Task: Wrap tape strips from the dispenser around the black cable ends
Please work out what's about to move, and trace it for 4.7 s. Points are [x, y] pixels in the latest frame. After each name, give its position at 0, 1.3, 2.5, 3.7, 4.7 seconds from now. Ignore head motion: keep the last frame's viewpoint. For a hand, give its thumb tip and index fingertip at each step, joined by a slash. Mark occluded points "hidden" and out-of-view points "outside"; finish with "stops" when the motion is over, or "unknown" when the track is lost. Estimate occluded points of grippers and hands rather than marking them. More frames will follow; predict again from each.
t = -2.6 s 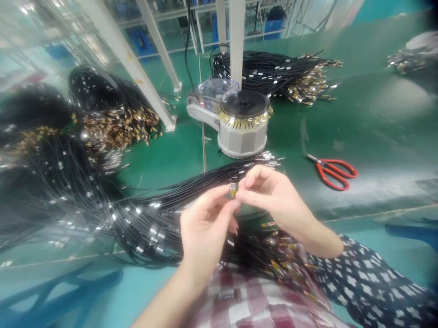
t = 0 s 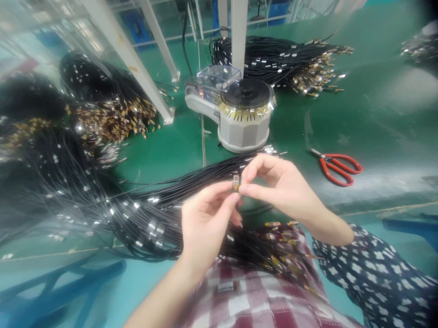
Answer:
bunch of black cables with silver connectors: [198, 178] [198, 178] [198, 178] [211, 172] [208, 162]
left hand: [241, 195]/[237, 186] [228, 185]/[234, 191] [242, 196]/[235, 202] [216, 173]/[215, 165] [203, 165]/[207, 163]
right hand: [238, 191]/[252, 184] [241, 187]/[253, 183] [236, 189]/[253, 179] [254, 194]/[257, 192] [250, 204]/[251, 204]

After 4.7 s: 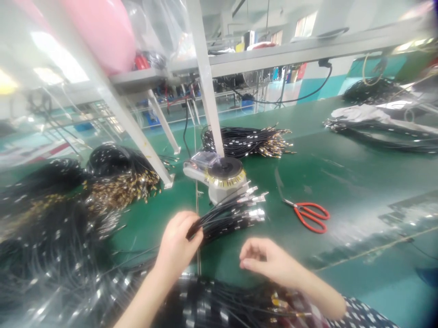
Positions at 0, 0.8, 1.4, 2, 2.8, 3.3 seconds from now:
bunch of black cables with silver connectors: [202, 224] [180, 218] [197, 268] [195, 262] [156, 275] [165, 251]
left hand: [198, 227]/[201, 225] [188, 222]/[181, 239] [219, 327]/[215, 260] [207, 247]/[207, 247] [152, 293]/[150, 273] [147, 278]/[168, 228]
right hand: [242, 266]/[243, 265] [238, 270]/[241, 269] [175, 280]/[185, 299] [196, 311]/[194, 282] [164, 327]/[166, 324] [161, 287]/[169, 311]

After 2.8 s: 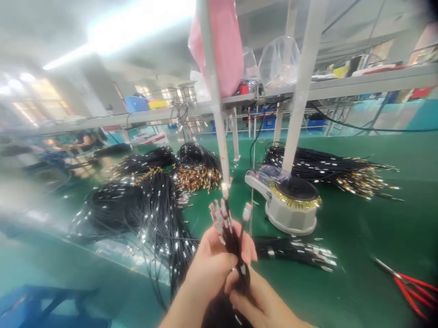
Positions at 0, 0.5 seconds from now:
bunch of black cables with silver connectors: [234, 251] [239, 236]
left hand: [247, 260]/[242, 244] [245, 247]/[250, 217]
right hand: [227, 297]/[225, 296] [226, 263]/[225, 288]

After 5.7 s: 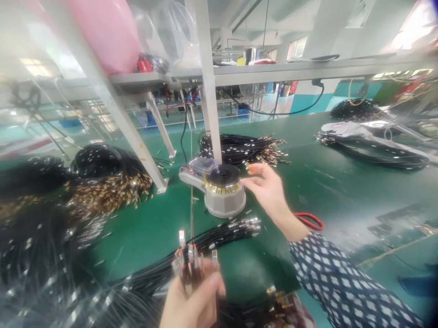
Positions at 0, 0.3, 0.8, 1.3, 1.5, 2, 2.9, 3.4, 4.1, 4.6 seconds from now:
bunch of black cables with silver connectors: [192, 278] [198, 273] [197, 279] [196, 282] [196, 282] [198, 283] [193, 276] [201, 279] [199, 270] [198, 272]
yellow tape strip: [249, 169] [233, 236] [223, 250] [222, 258] [222, 257] [222, 256] [216, 263] hidden hidden hidden
left hand: [222, 267]/[216, 266] [224, 265]/[217, 259] [226, 269]/[220, 257] [226, 269]/[221, 258] [226, 271]/[221, 259] [228, 271]/[219, 258] [218, 269]/[216, 275] [228, 279]/[227, 293] [222, 266]/[227, 270] [227, 269]/[224, 263]
right hand: [243, 181]/[251, 170] [236, 238]/[241, 243] [227, 268]/[235, 274] [223, 266]/[233, 273] [223, 263]/[233, 270] [222, 261]/[232, 272] [217, 265]/[223, 277] [217, 274]/[223, 277] [216, 257]/[219, 259] [223, 254]/[225, 265]

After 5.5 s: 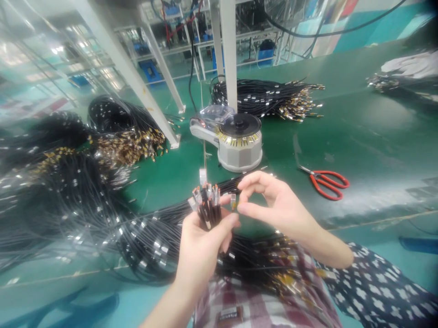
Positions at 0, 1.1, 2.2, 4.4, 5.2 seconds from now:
left hand: [238, 212]/[231, 199] [232, 207]/[231, 204] [240, 214]/[232, 215] [242, 214]/[239, 213] [244, 213]/[239, 204]
right hand: [238, 206]/[241, 191] [235, 207]/[240, 193] [234, 206]/[244, 188] [242, 200]/[243, 214] [250, 203]/[253, 187]

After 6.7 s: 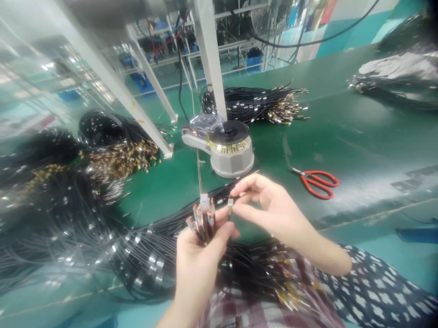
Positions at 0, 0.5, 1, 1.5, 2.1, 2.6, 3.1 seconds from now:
bunch of black cables with silver connectors: [204, 230] [200, 226] [196, 225] [203, 219] [213, 221] [214, 214] [209, 211]
yellow tape strip: [231, 210] [225, 208] [225, 207] [227, 211] [229, 223] [259, 222] hidden
left hand: [232, 223]/[227, 208] [228, 218]/[224, 207] [225, 216]/[222, 217] [231, 215]/[228, 219] [232, 227]/[229, 246] [233, 211]/[239, 214] [229, 206]/[230, 210]
right hand: [234, 208]/[238, 196] [240, 198]/[236, 200] [232, 207]/[235, 214] [227, 203]/[230, 212] [226, 227]/[230, 223] [228, 195]/[231, 196] [236, 226]/[237, 218]

